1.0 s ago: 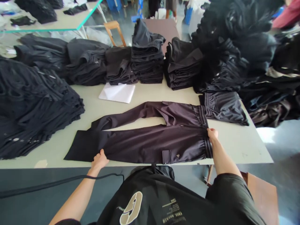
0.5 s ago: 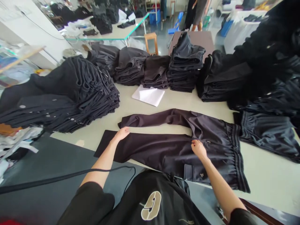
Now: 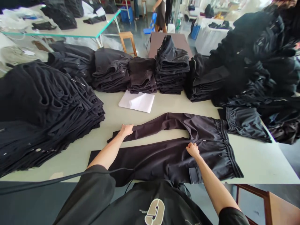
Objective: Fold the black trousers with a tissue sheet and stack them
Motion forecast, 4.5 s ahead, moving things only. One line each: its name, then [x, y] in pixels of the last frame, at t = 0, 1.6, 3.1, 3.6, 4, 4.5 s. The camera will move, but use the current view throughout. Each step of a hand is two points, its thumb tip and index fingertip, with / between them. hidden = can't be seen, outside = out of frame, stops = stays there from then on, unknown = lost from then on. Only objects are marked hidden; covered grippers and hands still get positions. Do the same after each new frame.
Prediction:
black cargo trousers: [171, 153] [162, 150] [168, 151] [170, 149] [170, 150] [166, 150]
left hand: [134, 126]/[133, 124] [94, 145]/[98, 143] [160, 183]/[163, 175] [159, 180]/[161, 174] [160, 187]/[163, 176] [154, 180]/[158, 175]
right hand: [188, 147]/[188, 147] [192, 157]/[191, 160] [221, 142]/[221, 137] [209, 145]/[206, 144] [226, 149]/[222, 147] [232, 165]/[231, 164]

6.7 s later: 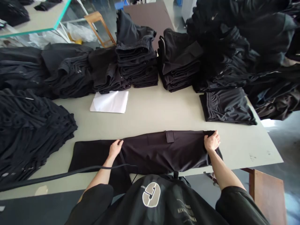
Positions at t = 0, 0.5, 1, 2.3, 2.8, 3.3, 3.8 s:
black cargo trousers: [148, 152] [153, 160] [147, 165] [141, 164] [143, 160] [143, 160] [138, 160]
left hand: [122, 141]/[122, 142] [125, 164]/[123, 155] [112, 179]/[113, 178] [75, 166]/[75, 166] [76, 159]/[78, 159] [79, 161]/[75, 163] [86, 161]/[84, 157]
right hand: [207, 135]/[217, 131] [166, 138]/[163, 135] [149, 147]/[147, 143] [145, 142]/[145, 142] [147, 139]/[147, 139] [148, 141]/[150, 138] [161, 137]/[161, 136]

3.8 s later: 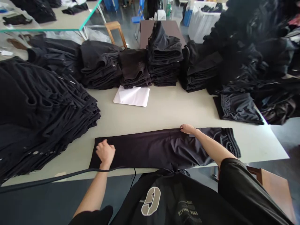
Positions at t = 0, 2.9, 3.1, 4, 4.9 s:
black cargo trousers: [162, 149] [200, 142] [202, 143] [198, 142] [182, 148]
left hand: [112, 146]/[110, 142] [231, 154]/[230, 155] [231, 151]/[230, 152] [245, 155]/[241, 153] [172, 146]/[172, 143]
right hand: [182, 130]/[181, 129] [239, 159]/[237, 158] [240, 156]/[237, 154] [249, 152]/[246, 147] [229, 143]/[236, 137]

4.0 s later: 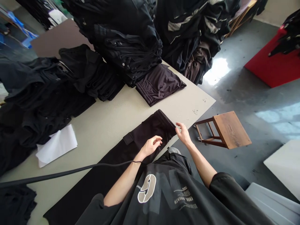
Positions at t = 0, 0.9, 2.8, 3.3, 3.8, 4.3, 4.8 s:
black cargo trousers: [124, 156] [126, 163] [116, 172] stops
white tissue sheet: [57, 145] [57, 145] [29, 156] [53, 196] [84, 209] [89, 195] [87, 199]
left hand: [161, 142]/[162, 140] [114, 172]/[115, 166] [27, 162]/[30, 163] [83, 187]/[89, 182] [115, 198]/[118, 194] [91, 195]/[93, 189] [98, 193]/[94, 188]
right hand: [175, 128]/[174, 123] [163, 127]/[167, 117] [107, 153]/[109, 152] [85, 163]/[90, 164] [108, 177]/[108, 179] [119, 173]/[122, 170] [120, 170]/[123, 168]

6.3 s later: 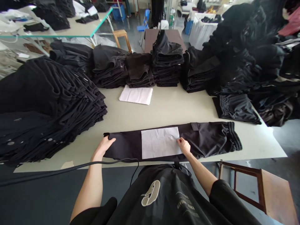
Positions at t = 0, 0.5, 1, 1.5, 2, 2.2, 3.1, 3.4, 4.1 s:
black cargo trousers: [173, 141] [188, 139] [191, 139] [191, 139] [190, 140] [191, 140] [183, 142] [186, 142] [195, 140]
white tissue sheet: [161, 142] [179, 136] stops
left hand: [115, 138]/[115, 137] [165, 144]/[167, 138] [155, 141]/[158, 139] [154, 146]/[157, 143] [154, 144]/[155, 137] [154, 142]/[154, 134] [166, 141]/[167, 134] [174, 143]/[175, 135] [172, 140]/[172, 138]
right hand: [177, 140]/[178, 142] [180, 140]/[180, 139] [170, 140]/[173, 138] [177, 139]/[176, 140] [178, 141]/[178, 139] [179, 141]/[178, 138] [236, 134]/[237, 133] [231, 133]/[229, 135] [221, 125]/[214, 122]

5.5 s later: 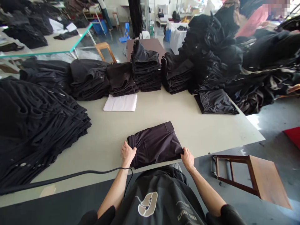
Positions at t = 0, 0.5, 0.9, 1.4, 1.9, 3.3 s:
black cargo trousers: [155, 145] [160, 143] [164, 143] [158, 141] stops
right hand: [182, 153]/[182, 150] [182, 154]/[182, 153] [188, 160]/[189, 163] [188, 154]/[187, 151] [186, 143]/[184, 142] [191, 148]/[187, 147]

